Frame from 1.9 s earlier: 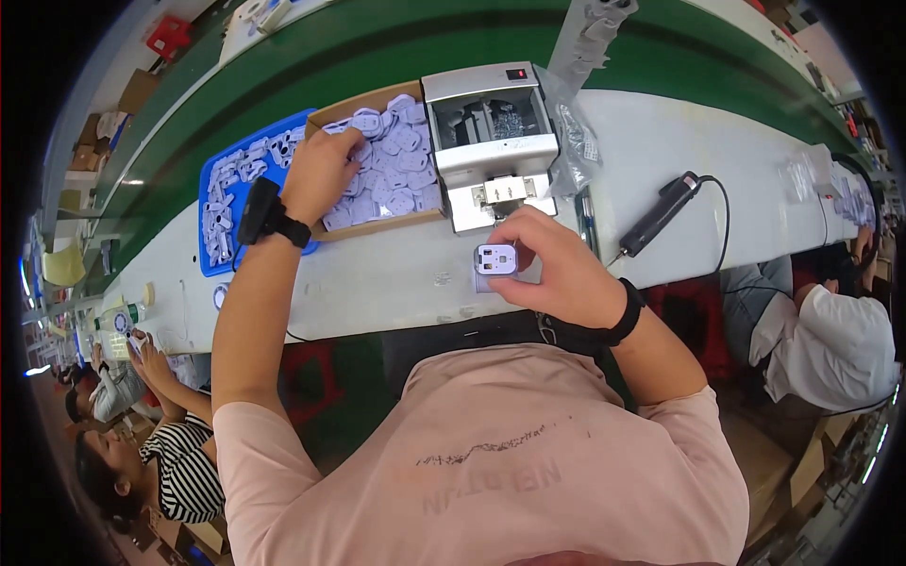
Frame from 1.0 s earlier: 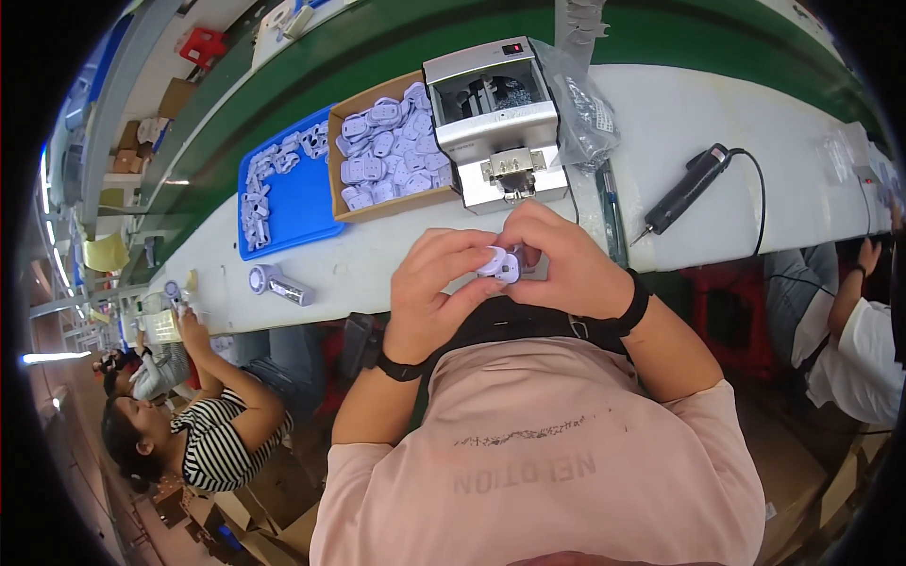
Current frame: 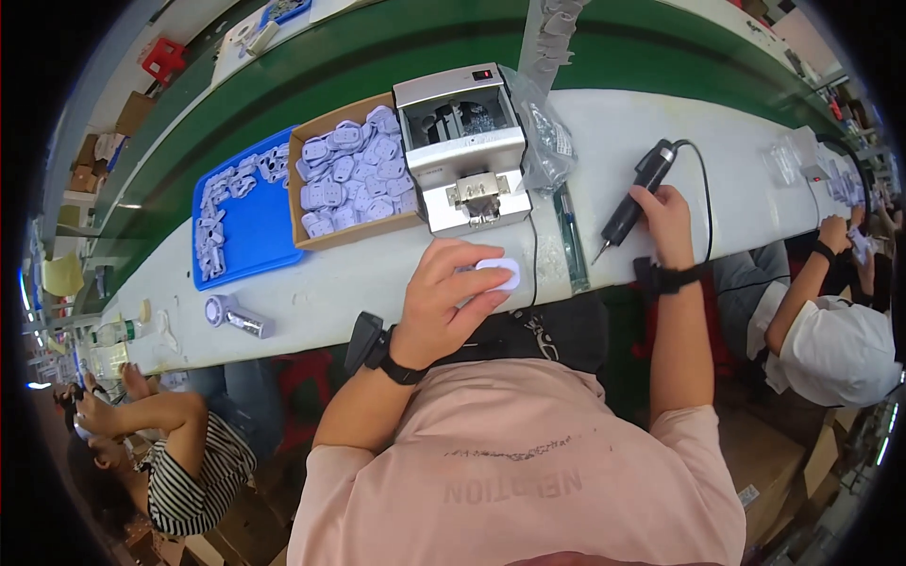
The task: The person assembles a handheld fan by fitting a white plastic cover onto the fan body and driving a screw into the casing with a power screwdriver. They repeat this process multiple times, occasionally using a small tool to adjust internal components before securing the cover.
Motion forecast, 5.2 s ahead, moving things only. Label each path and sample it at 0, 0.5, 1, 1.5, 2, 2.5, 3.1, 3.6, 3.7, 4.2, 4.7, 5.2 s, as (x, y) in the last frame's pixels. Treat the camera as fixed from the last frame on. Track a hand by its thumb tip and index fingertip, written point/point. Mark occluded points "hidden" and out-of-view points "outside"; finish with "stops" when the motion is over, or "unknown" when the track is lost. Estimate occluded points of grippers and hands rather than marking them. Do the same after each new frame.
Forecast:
lavender handheld fan: (491, 276) (452, 289) (472, 279) (448, 281) (465, 284) (465, 279) (477, 285) (474, 295) (473, 296) (470, 293) stops
lavender plastic end cover: (497, 273) (455, 284) (481, 276) (470, 271) (488, 278) (487, 271) (497, 281) (491, 292) (492, 292) (490, 286) (491, 278) (494, 275)
black power screwdriver: (637, 195) (601, 224) (564, 157) (524, 177) (316, 273) (305, 284) (304, 255) (498, 149) (508, 156) (507, 136) (295, 312) (277, 318)
left hand: (500, 295)/(502, 272) (464, 303)/(449, 267) (488, 297)/(482, 270) (481, 291)/(468, 251) (498, 290)/(488, 254) (497, 284)/(487, 251) (506, 293)/(499, 257) (503, 314)/(489, 272) (504, 315)/(489, 273) (501, 309)/(488, 271) (503, 298)/(495, 262) (500, 293)/(495, 265)
right hand: (637, 188)/(643, 196) (553, 238)/(581, 192) (512, 182)/(540, 119) (501, 202)/(505, 148) (492, 320)/(457, 139) (461, 280)/(451, 123) (453, 291)/(469, 170) (471, 170)/(481, 129) (475, 177)/(483, 136) (468, 165)/(477, 124) (575, 342)/(571, 174) (528, 347)/(515, 184)

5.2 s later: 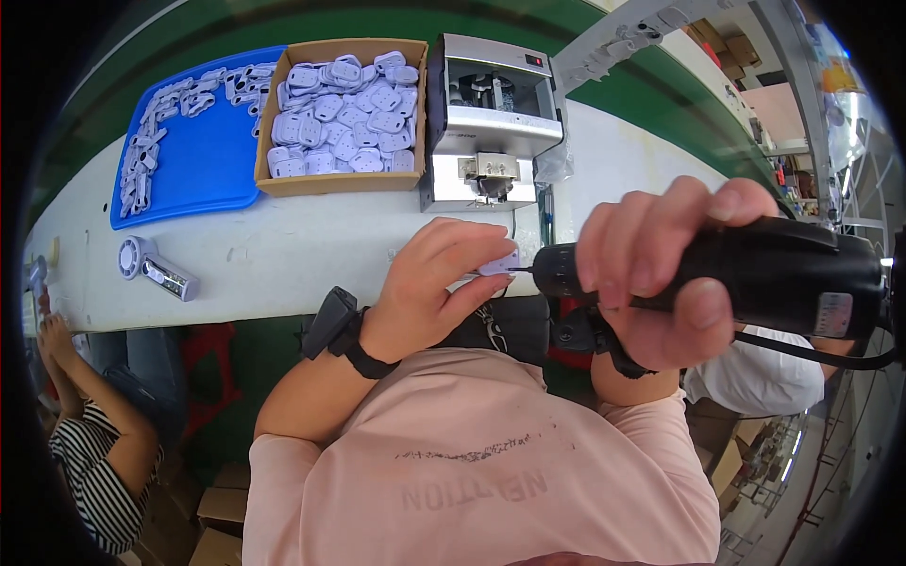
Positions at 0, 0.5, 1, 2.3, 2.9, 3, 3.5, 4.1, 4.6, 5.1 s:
lavender handheld fan: (476, 270) (484, 264) (471, 262) (449, 259) (449, 259) (449, 259) (455, 259) (457, 266) (455, 270) (456, 289)
black power screwdriver: (715, 273) (705, 273) (729, 284) (616, 227) stops
lavender handle panel: hidden hidden hidden hidden (454, 335) (458, 330) (458, 264) (460, 269) (460, 283) (455, 289)
left hand: (497, 280)/(507, 250) (503, 278)/(513, 255) (494, 283)/(495, 234) (191, 114)/(187, 106) (432, 355)/(430, 342) (434, 349)/(437, 331) (446, 278)/(460, 251) (446, 278)/(459, 259) (438, 296)/(452, 273) (443, 311)/(452, 273)
right hand: (704, 331)/(724, 200) (658, 296)/(688, 195) (724, 304)/(733, 217) (656, 248)/(663, 234) (469, 344)/(463, 316) (478, 336)/(475, 313) (477, 277)/(481, 263) (476, 285)/(492, 272) (473, 295)/(476, 265) (471, 310)/(463, 275)

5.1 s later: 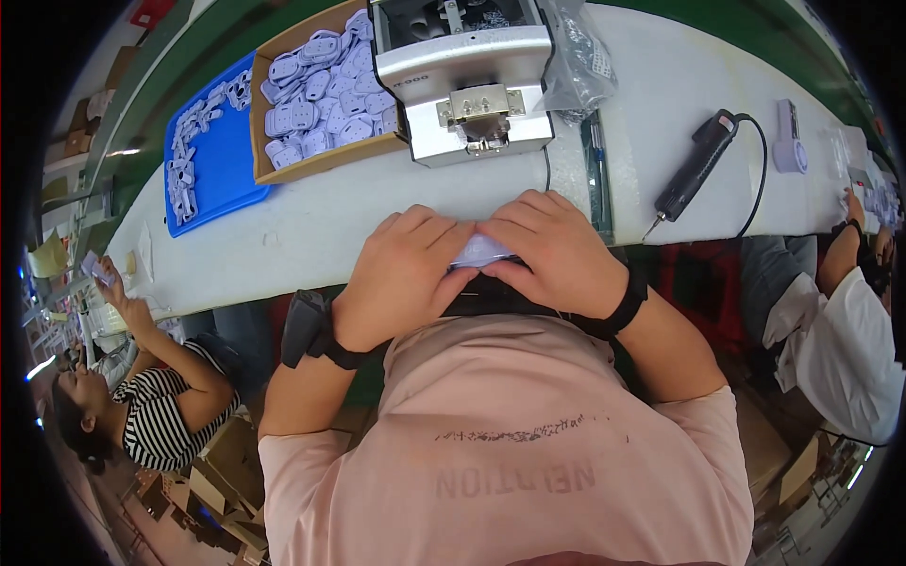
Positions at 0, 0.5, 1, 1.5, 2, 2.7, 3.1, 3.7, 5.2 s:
lavender handheld fan: (478, 252) (476, 250) (481, 221) (175, 271) (179, 276) (181, 284) stops
black power screwdriver: (695, 167) (695, 167) (695, 167) (695, 167) (695, 167) (695, 167) (695, 167) (695, 167) (588, 57)
lavender handle panel: (481, 250) (479, 250) (482, 216) (172, 264) hidden hidden hidden hidden hidden
lavender handheld fan: (788, 139) (788, 139) (788, 139) (788, 139) (778, 139) (563, 200) (511, 208) (536, 211) (427, 247)
lavender plastic end cover: hidden hidden hidden hidden hidden hidden (351, 69) (550, 206) (447, 234)
left hand: (469, 276)/(475, 233) (466, 269)/(472, 229) (432, 256)/(443, 215) (185, 287)/(175, 285) (193, 285)/(182, 285) (372, 96)/(383, 68) (356, 98)/(369, 60) (528, 228)/(561, 187) (463, 257)/(446, 216)
right hand: (505, 273)/(489, 234) (502, 265)/(485, 228) (530, 233)/(525, 193) (748, 148)/(760, 137) (781, 118)/(798, 134) (573, 233)/(584, 165) (527, 230)/(519, 181) (531, 235)/(525, 184) (477, 91)/(508, 8)

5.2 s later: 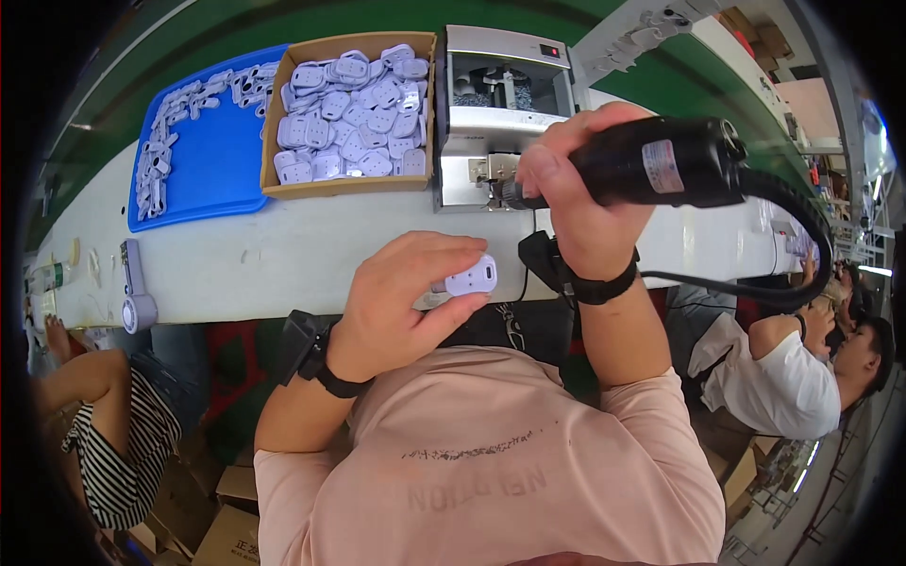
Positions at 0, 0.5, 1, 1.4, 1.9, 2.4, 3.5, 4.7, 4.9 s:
black power screwdriver: (630, 167) (688, 205) (631, 267) (613, 276) (637, 156) (710, 267) (735, 413) (707, 251) (682, 338)
lavender plastic end cover: (471, 276) (475, 260) (487, 266) (488, 270) (485, 285) (484, 279) (487, 262) (479, 266) (487, 270)
left hand: (479, 297)/(479, 260) (482, 282)/(484, 230) (498, 287)/(493, 237) (501, 293)/(497, 245) (491, 311)/(484, 263) (497, 307)/(487, 257) (494, 290)/(490, 243) (489, 288)/(484, 241) (497, 294)/(496, 249)
right hand: (536, 165)/(593, 118) (632, 182)/(678, 104) (646, 290)/(704, 74) (566, 312)/(645, 136) (557, 141)/(597, 90) (710, 260)/(755, 151) (611, 383)/(701, 271) (651, 217)/(680, 128) (691, 409)/(780, 240)

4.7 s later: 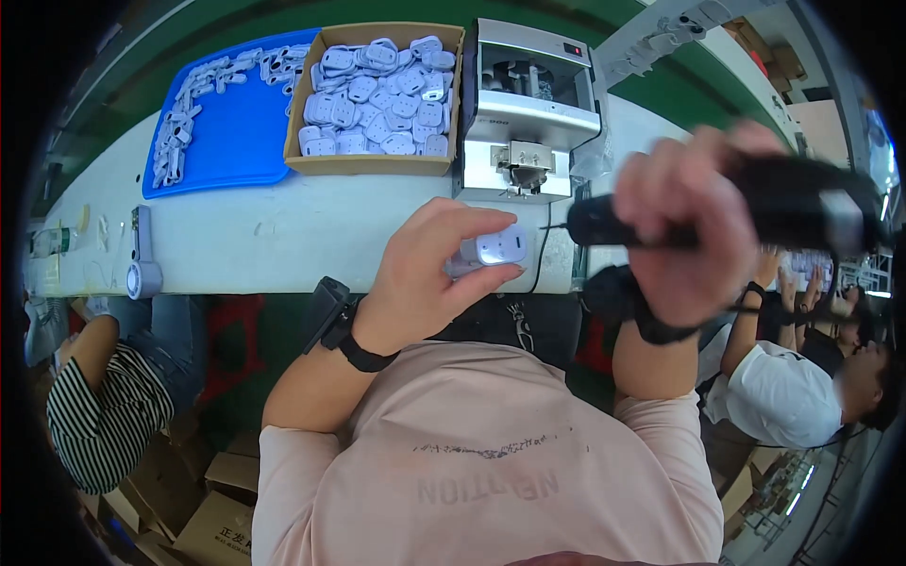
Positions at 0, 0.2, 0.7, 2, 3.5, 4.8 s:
black power screwdriver: (722, 212) (689, 259) (675, 221) (658, 225) stops
lavender handheld fan: (471, 253) (478, 258) (473, 264) (492, 242) (492, 242) (506, 232)
left hand: (507, 269)/(507, 221) (515, 276)/(519, 227) (516, 275)/(516, 234) (338, 195)/(332, 168) (451, 264)/(459, 245) (457, 267)/(466, 246)
right hand: (670, 181)/(693, 106) (727, 327)/(780, 157) (548, 245)/(614, 94) (674, 218)/(685, 215) (490, 270)/(489, 250) (495, 269)/(498, 246)

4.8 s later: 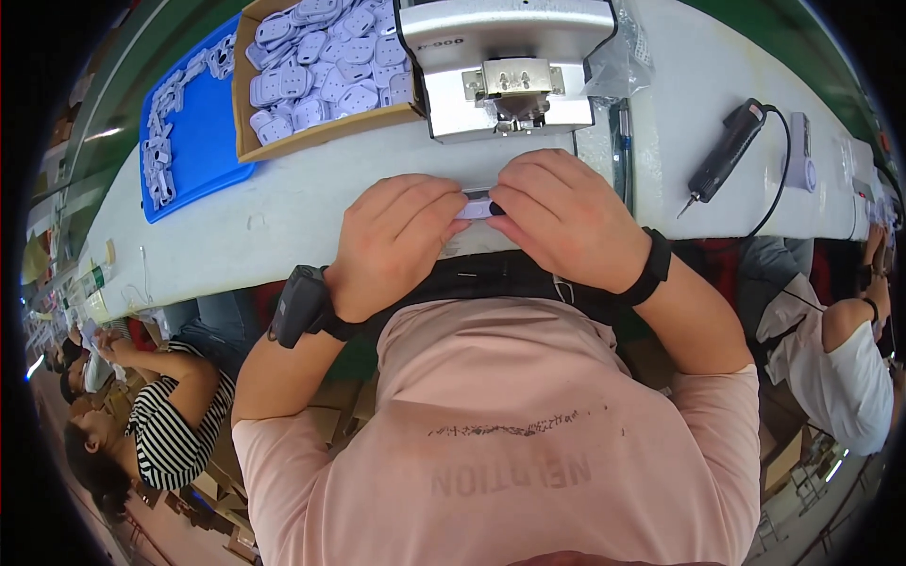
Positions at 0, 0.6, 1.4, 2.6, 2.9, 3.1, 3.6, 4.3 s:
lavender handheld fan: (477, 202) (465, 203) (473, 206) (465, 204) (450, 205) (434, 193) (430, 207) (451, 241)
left hand: (459, 225)/(461, 203) (464, 222)/(463, 201) (451, 225)/(435, 214) (456, 225)/(458, 205) (463, 223)/(461, 200) (468, 224)/(464, 201) (466, 230)/(465, 208) (462, 203)/(457, 188)
right hand: (504, 224)/(501, 199) (508, 221)/(502, 196) (508, 223)/(506, 205) (501, 224)/(503, 205) (513, 216)/(525, 200) (525, 215)/(531, 202) (524, 220)/(532, 207) (508, 210)/(497, 191)

